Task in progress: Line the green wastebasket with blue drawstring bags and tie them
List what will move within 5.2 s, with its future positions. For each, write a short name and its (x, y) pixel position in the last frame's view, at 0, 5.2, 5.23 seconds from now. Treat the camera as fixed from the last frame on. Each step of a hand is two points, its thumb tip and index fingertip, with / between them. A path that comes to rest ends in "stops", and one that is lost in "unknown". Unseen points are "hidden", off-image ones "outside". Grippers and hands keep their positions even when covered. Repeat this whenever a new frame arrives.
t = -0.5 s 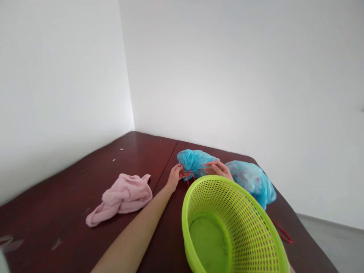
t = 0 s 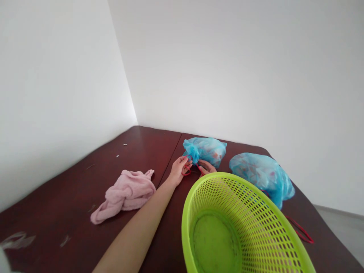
left hand: (188, 157)/(185, 159) (190, 162)/(191, 165) (190, 162)/(191, 165)
right hand: (198, 165)/(198, 163) (217, 154)/(220, 154) (217, 155)/(220, 154)

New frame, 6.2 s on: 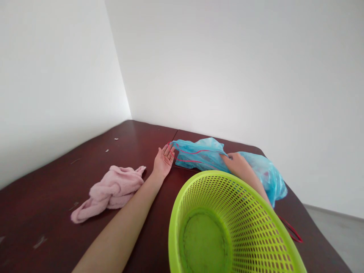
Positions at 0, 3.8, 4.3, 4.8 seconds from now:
blue drawstring bag: (204, 155) (187, 162) (196, 155) (239, 158)
white and orange plastic bag: hidden (177, 159) (174, 155) (171, 152)
left hand: (161, 146)/(167, 147) (189, 157)/(192, 164) unknown
right hand: (219, 154)/(225, 165) (211, 150)/(201, 155) (230, 145)/(230, 151) (270, 150)/(276, 150)

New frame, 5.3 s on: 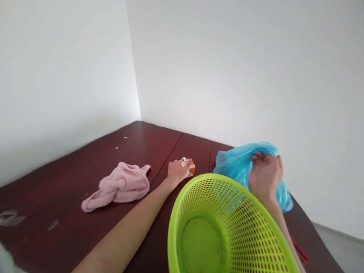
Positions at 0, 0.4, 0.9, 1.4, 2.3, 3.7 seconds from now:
blue drawstring bag: (242, 164) (241, 163) hidden hidden (213, 156) outside
white and orange plastic bag: (187, 167) (189, 166) (190, 168) (183, 162) (185, 158) (185, 158)
left hand: (191, 161)/(187, 169) (187, 171)/(192, 160) (192, 171)/(191, 169) (188, 165)/(187, 153) (195, 169)/(196, 171) (312, 227)/(313, 144)

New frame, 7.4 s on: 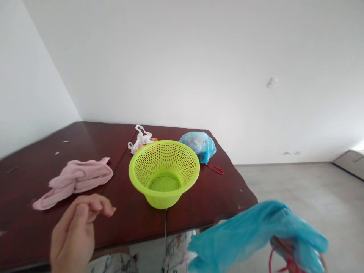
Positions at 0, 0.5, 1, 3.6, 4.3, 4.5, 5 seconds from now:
blue drawstring bag: hidden (216, 169) (205, 151) (203, 159) stops
blue drawstring bag: (198, 146) (198, 146) (198, 146) (153, 123) (150, 119) (146, 117) (146, 115)
left hand: (86, 204)/(99, 211) (122, 201)/(122, 211) (121, 205)/(121, 213) unknown

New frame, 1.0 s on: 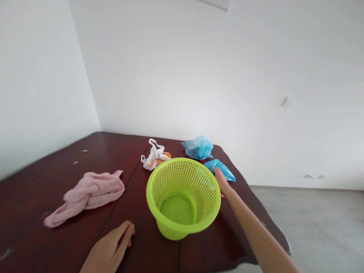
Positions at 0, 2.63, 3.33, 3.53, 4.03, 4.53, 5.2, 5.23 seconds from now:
blue drawstring bag: (222, 171) (220, 180) stops
blue drawstring bag: (198, 149) (181, 150) (178, 152) (175, 151) (176, 150) (174, 149) (177, 150) (178, 150)
right hand: (207, 169)/(211, 173) (183, 148)/(187, 148) (178, 147)/(179, 148) (181, 145)/(182, 149) (189, 142)/(193, 148) (180, 147)/(182, 149) (198, 140)/(199, 144) (196, 140)/(198, 144)

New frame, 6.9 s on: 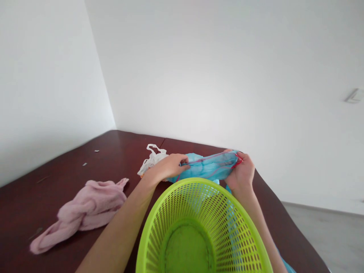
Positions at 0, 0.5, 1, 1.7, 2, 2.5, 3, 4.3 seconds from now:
blue drawstring bag: (204, 168) (203, 167) (196, 162) (205, 162) (205, 163) stops
left hand: (189, 166)/(187, 167) (184, 141)/(183, 148) (179, 140)/(178, 143) (169, 147)/(175, 143) (174, 156)/(179, 144) (162, 158)/(171, 149) (168, 157)/(177, 161) (194, 180)/(197, 157)
right hand: (235, 152)/(228, 152) (245, 148)/(235, 149) (218, 150)/(218, 157) (244, 145)/(243, 152) (244, 145)/(243, 153) (256, 148)/(255, 156) (247, 147)/(245, 154) (222, 159)/(220, 162)

